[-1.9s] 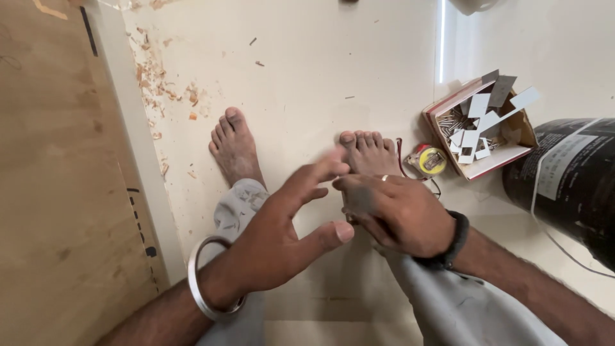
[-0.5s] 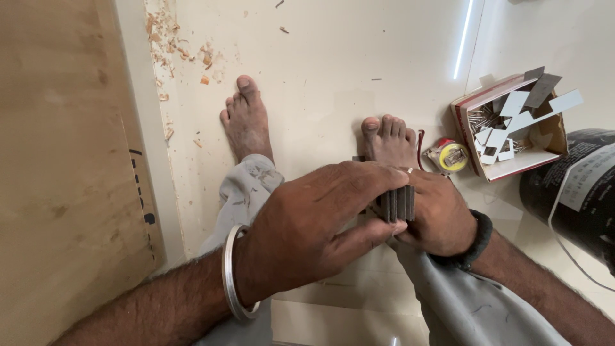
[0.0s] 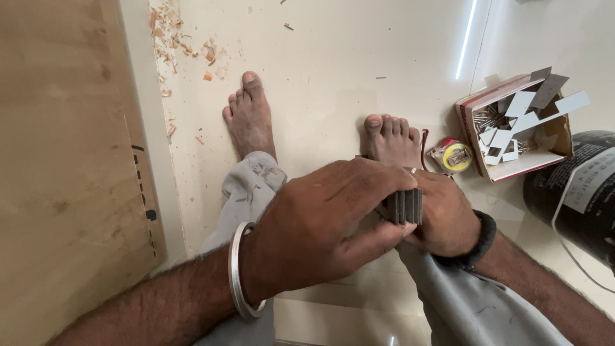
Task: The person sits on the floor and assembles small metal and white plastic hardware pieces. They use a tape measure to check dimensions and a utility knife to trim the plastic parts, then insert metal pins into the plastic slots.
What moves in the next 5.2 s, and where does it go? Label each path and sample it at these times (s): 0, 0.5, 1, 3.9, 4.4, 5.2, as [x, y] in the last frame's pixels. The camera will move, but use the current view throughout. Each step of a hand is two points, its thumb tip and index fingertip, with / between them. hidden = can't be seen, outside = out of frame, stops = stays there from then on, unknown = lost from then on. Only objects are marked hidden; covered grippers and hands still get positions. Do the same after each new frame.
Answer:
white notched strip with grey back: hidden hidden hidden [369, 228] [369, 228] [375, 143]
right hand: [384, 216]/[379, 192] [387, 211]/[380, 185] [385, 213]/[378, 185] [371, 182]/[374, 148] [368, 195]/[356, 180] [370, 159]/[362, 149]

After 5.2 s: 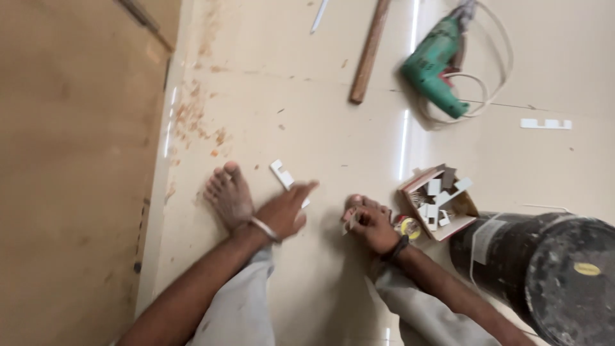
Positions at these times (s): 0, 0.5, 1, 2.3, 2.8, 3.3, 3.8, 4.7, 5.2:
white notched strip with grey back: [352, 221] [327, 226] [303, 214] [325, 225] [334, 234] [324, 220] [329, 207] [330, 209] [332, 214]
white notched strip with grey back: [454, 191] [454, 191] [464, 187] [350, 215] [350, 233] [326, 221] [334, 204] [332, 208] [334, 212]
white notched strip with grey back: hidden hidden hidden hidden hidden hidden [416, 192] [416, 192] [456, 184]
left hand: [304, 217]/[314, 181] [323, 214]/[319, 200] [296, 198]/[297, 192] [323, 210]/[316, 196] [323, 206]/[337, 203] [321, 216]/[325, 199] [333, 210]/[339, 195] [333, 208]/[341, 206] [327, 209]/[333, 206]
right hand: [348, 233]/[342, 225] [336, 224]/[350, 210] [452, 190]/[467, 193] [357, 216]/[355, 213] [356, 226]/[354, 226] [363, 218]/[357, 213] [338, 229]/[343, 228] [353, 231]/[357, 218] [447, 195]/[464, 195]

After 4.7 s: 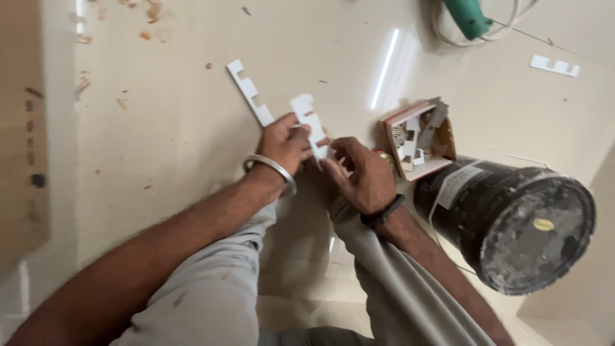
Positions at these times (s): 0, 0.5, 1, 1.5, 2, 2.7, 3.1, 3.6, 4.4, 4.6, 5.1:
white notched strip with grey back: [310, 128] [309, 134] [310, 132] [312, 144] [330, 146] [333, 148] [321, 134] [324, 132] [315, 125] [317, 125] [312, 127]
white notched strip with grey back: [313, 126] [312, 132] [312, 130] [313, 144] [332, 147] [335, 149] [323, 134] [325, 132] [316, 125] [318, 125] [313, 127]
white notched strip with grey back: [433, 123] [453, 115] [463, 123] [378, 139] [347, 150] [344, 164] [339, 166] [340, 155] [338, 148] [342, 145] [343, 154]
white notched strip with grey back: hidden hidden [462, 125] [362, 147] [350, 153] [347, 165] [342, 166] [342, 155] [341, 149] [345, 146] [346, 154]
left hand: [311, 125]/[320, 122] [303, 124]/[310, 122] [305, 125]/[311, 119] [321, 141]/[325, 131] [338, 164]/[339, 153] [330, 167]/[336, 135] [327, 153]/[329, 135] [334, 159]/[327, 139] [333, 138]/[329, 140] [335, 137]/[334, 140] [329, 141]/[331, 140]
right hand: [333, 158]/[340, 142] [434, 125]/[453, 128] [455, 130]/[449, 122] [379, 140]/[380, 136] [370, 157]/[395, 127] [353, 171]/[355, 150] [350, 177]/[349, 156] [352, 168]/[353, 146] [346, 168]/[352, 146] [349, 164]/[357, 142] [350, 169]/[359, 148]

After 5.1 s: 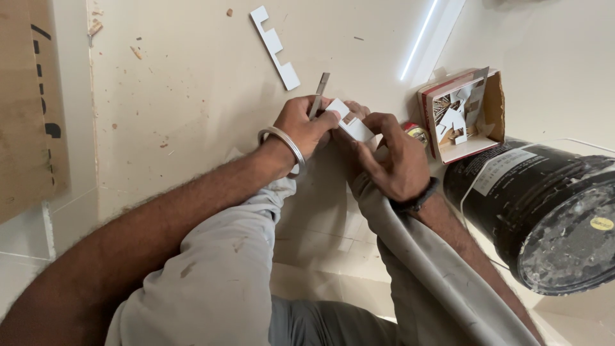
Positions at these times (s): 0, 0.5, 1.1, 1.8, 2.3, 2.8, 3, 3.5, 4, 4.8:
white notched strip with grey back: [318, 97] [327, 102] [347, 116] [350, 117] [349, 116] [348, 116] [350, 118] [350, 117] [319, 92] [325, 98]
white notched strip with grey back: [319, 97] [328, 102] [348, 116] [351, 117] [350, 116] [349, 116] [351, 118] [351, 117] [320, 92] [327, 98]
white notched strip with grey back: [356, 127] [359, 139] [363, 141] [365, 141] [364, 141] [363, 141] [364, 143] [364, 142] [357, 125] [361, 126]
white notched strip with grey back: [355, 128] [358, 140] [362, 142] [364, 142] [363, 142] [363, 142] [363, 143] [363, 143] [356, 126] [360, 126]
left hand: [336, 113]/[337, 113] [344, 124]/[342, 114] [352, 140]/[348, 111] [355, 139]/[353, 108] [354, 139]/[353, 109] [354, 139]/[353, 106] [356, 142]/[354, 112] [356, 142]/[353, 121] [343, 117]/[336, 112] [335, 103]/[341, 104]
right hand: [359, 145]/[371, 121] [364, 147]/[358, 127] [364, 140]/[360, 141] [364, 141]/[359, 139] [365, 142]/[359, 139] [365, 140]/[358, 139] [366, 141]/[360, 141] [366, 142]/[360, 141] [357, 143]/[366, 120] [364, 144]/[366, 111]

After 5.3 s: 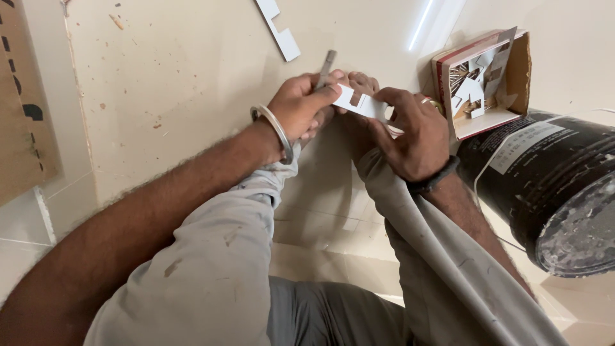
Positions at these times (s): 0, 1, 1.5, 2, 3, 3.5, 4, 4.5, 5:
white notched strip with grey back: [325, 73] [321, 68] [320, 69] [312, 64] [303, 62] [303, 53] [303, 59] [305, 59] [318, 62]
white notched strip with grey back: [326, 73] [322, 68] [321, 69] [313, 64] [304, 62] [304, 53] [304, 59] [306, 59] [319, 62]
white notched strip with grey back: [368, 106] [376, 104] [398, 99] [400, 99] [477, 88] [457, 164] [468, 167] stops
white notched strip with grey back: [367, 107] [360, 107] [365, 102] [360, 100] [357, 100] [361, 93] [361, 103] stops
white notched strip with grey back: [500, 58] [500, 58] [500, 58] [500, 58] [500, 58] [500, 58] [498, 45] [495, 63] [380, 97]
left hand: [336, 84]/[341, 87] [335, 69]/[345, 94] [341, 83]/[343, 89] [334, 78]/[331, 89] [325, 78]/[325, 87] [324, 68]/[324, 78] [325, 75]/[320, 87] [328, 76]/[323, 89] [340, 77]/[337, 89]
right hand: [372, 121]/[381, 95] [379, 118]/[388, 94] [387, 115]/[394, 97] [385, 113]/[398, 96] [413, 94]/[429, 80] [428, 165]/[449, 152] [469, 71]/[493, 56] [473, 95]/[489, 78] [381, 123]/[394, 92]

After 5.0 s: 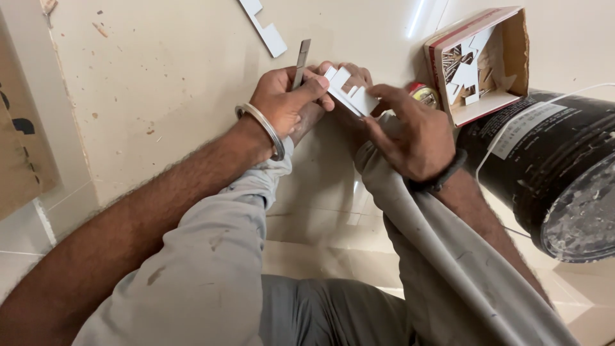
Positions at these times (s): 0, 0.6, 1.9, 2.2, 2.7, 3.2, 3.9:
white notched strip with grey back: [300, 65] [308, 73] [311, 80] [312, 79] [312, 85] [302, 75] [286, 69]
white notched strip with grey back: [301, 65] [309, 73] [313, 80] [314, 79] [313, 85] [303, 75] [287, 69]
white notched strip with grey back: [348, 99] [362, 102] [360, 105] [361, 104] [360, 108] [354, 97] [344, 91]
left hand: [323, 79]/[322, 90] [329, 88]/[330, 88] [327, 92]/[334, 99] [328, 82]/[337, 78] [329, 91]/[341, 94] [318, 89]/[323, 99] [306, 83]/[313, 89]
right hand: [369, 120]/[378, 88] [369, 115]/[373, 92] [369, 119]/[373, 92] [368, 119]/[373, 90] [368, 122]/[373, 94] [389, 110]/[406, 75] [474, 74]/[493, 61]

